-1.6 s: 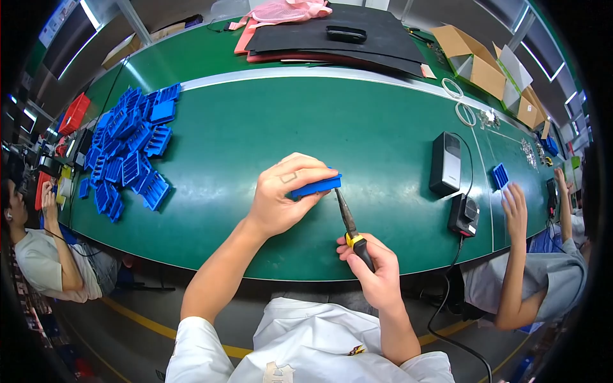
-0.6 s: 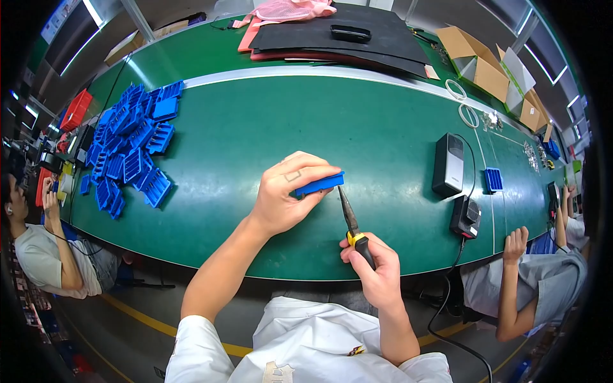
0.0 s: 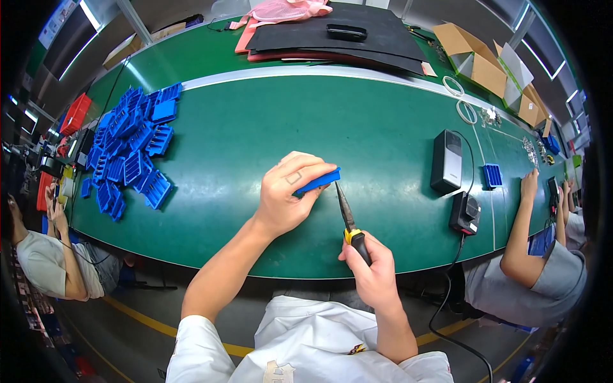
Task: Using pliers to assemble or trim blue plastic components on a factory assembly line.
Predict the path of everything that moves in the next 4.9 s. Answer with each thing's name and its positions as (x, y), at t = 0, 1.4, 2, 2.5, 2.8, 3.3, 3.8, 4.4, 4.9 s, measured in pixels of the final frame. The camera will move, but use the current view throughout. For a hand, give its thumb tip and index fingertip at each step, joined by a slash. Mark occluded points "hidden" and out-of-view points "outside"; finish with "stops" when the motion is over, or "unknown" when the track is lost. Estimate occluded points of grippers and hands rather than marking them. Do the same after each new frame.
yellow and black needle-nose pliers: (352, 233) (392, 192) stops
blue plastic battery holder: (318, 182) (334, 294) (343, 290) (342, 289) (342, 295) (345, 293) (345, 305) (341, 303) (355, 299)
left hand: (325, 182)/(331, 167) (328, 302)/(328, 289) (340, 299)/(326, 273) (342, 291)/(337, 277) (336, 305)/(334, 283) (338, 296)/(340, 291) (335, 307)/(332, 303) (339, 310)/(334, 295) (362, 303)/(355, 291)
right hand: (349, 248)/(346, 253) (342, 304)/(347, 288) (345, 300)/(345, 276) (348, 296)/(344, 276) (345, 299)/(344, 286) (347, 293)/(347, 282) (353, 298)/(347, 294) (372, 293)/(358, 281) (366, 311)/(361, 276)

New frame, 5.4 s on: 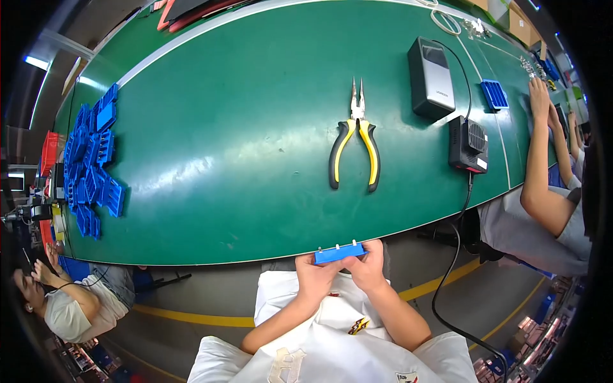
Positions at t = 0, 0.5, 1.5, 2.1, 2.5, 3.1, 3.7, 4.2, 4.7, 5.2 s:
blue plastic battery holder: (339, 254) (333, 261) (332, 259) (336, 256) (337, 261) (339, 265) (339, 275) (340, 288) (340, 273) (339, 267)
left hand: (345, 257)/(335, 244) (328, 274)/(306, 244) (318, 256)/(315, 241) (318, 269)/(333, 245) (325, 271)/(331, 247) (323, 274)/(332, 258) (320, 280)/(333, 265) (321, 291)/(333, 286) (329, 279)/(332, 266) (325, 279)/(336, 256)
right hand: (341, 262)/(340, 240) (332, 275)/(333, 243) (334, 271)/(331, 240) (343, 260)/(333, 252) (343, 261)/(335, 254) (348, 266)/(338, 257) (344, 271)/(337, 268) (344, 280)/(343, 280) (339, 274)/(338, 268) (340, 267)/(337, 258)

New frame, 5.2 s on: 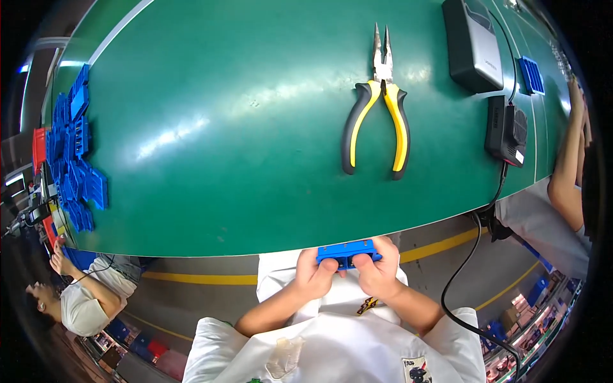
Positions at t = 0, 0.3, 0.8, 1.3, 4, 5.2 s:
blue plastic battery holder: (347, 253) (347, 263) (270, 281) (98, 241) hidden hidden
left hand: (331, 269)/(344, 237) (330, 255)/(346, 251) (255, 274)/(273, 264) (95, 244)/(96, 237) (112, 185)/(95, 177) (440, 111)/(481, 86)
right hand: (348, 255)/(345, 243) (354, 252)/(349, 252) (354, 252)/(356, 255) (283, 157)/(301, 169) (304, 175)/(309, 182) (330, 141)/(340, 93)

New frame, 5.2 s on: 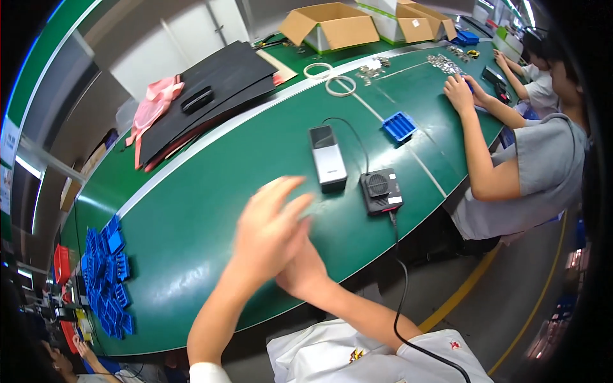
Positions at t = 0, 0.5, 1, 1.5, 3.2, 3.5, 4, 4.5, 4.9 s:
yellow and black needle-nose pliers: (269, 230) (269, 230) (286, 226) (268, 280) (265, 281) (263, 282) (267, 286) (266, 292) (263, 294)
blue plastic battery holder: (398, 127) (402, 124) (198, 230) (209, 255) (214, 261) (214, 260) (216, 262) stops
left hand: (302, 220)/(309, 197) (403, 142)/(398, 106) (212, 232)/(199, 211) (225, 259)/(216, 241) (225, 258)/(218, 246) stops
right hand: (272, 257)/(267, 231) (264, 260)/(267, 241) (295, 242)/(288, 236) (278, 292)/(273, 289) (274, 292)/(271, 287) (271, 292)/(273, 292) (276, 297)/(279, 300) (276, 304)/(276, 302) (270, 307)/(275, 309)

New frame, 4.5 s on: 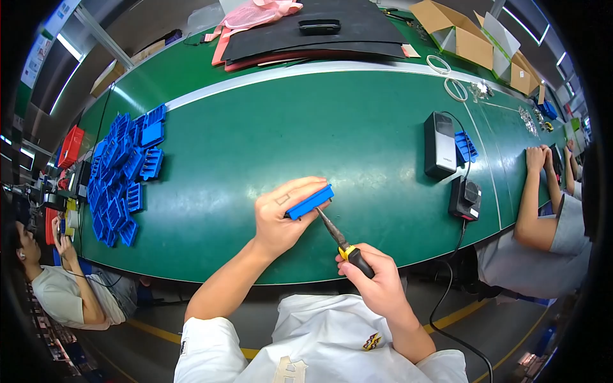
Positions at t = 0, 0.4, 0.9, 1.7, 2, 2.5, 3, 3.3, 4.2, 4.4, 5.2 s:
yellow and black needle-nose pliers: (347, 251) (346, 253) (336, 261) (336, 259) (355, 258) (400, 193) stops
blue plastic battery holder: (308, 200) (311, 202) (306, 198) (311, 201) (296, 182) (327, 236) (357, 295) (358, 283) (360, 286) (361, 288) (358, 293)
right hand: (347, 267)/(345, 265) (341, 269)/(344, 272) (337, 276)/(333, 269) (334, 276)/(337, 278) (352, 274)/(354, 267) (360, 250)/(365, 218) (369, 299)/(369, 286) (373, 291)/(372, 272) (363, 292)/(359, 272) (363, 295)/(360, 274) (361, 295)/(358, 284)

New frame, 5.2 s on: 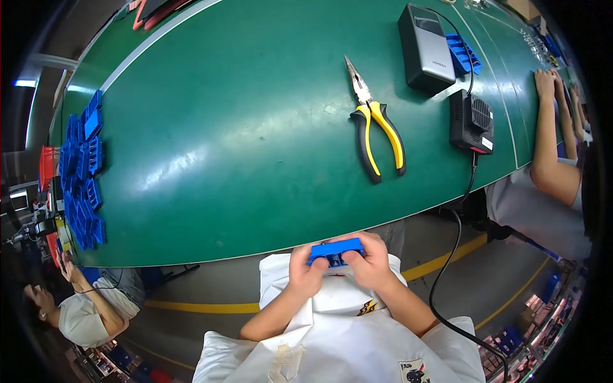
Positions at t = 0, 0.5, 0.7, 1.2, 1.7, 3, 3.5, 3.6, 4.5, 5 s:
blue plastic battery holder: (336, 253) (337, 252) (337, 253) (337, 258) (337, 263) (332, 242) (330, 241) (328, 248) (339, 249) (338, 255)
left hand: (326, 263)/(328, 237) (321, 259)/(328, 243) (325, 259)/(329, 242) (324, 262)/(331, 251) (321, 256)/(327, 256) (326, 250)/(312, 218) (320, 245)/(319, 225) (320, 257)/(320, 229) (321, 258)/(333, 233) (318, 256)/(334, 239)
right hand: (339, 257)/(335, 241) (338, 251)/(335, 238) (336, 254)/(336, 238) (342, 255)/(336, 247) (344, 245)/(335, 248) (331, 255)/(329, 223) (330, 249)/(326, 229) (333, 249)/(327, 236) (340, 248)/(336, 239) (342, 244)/(334, 245)

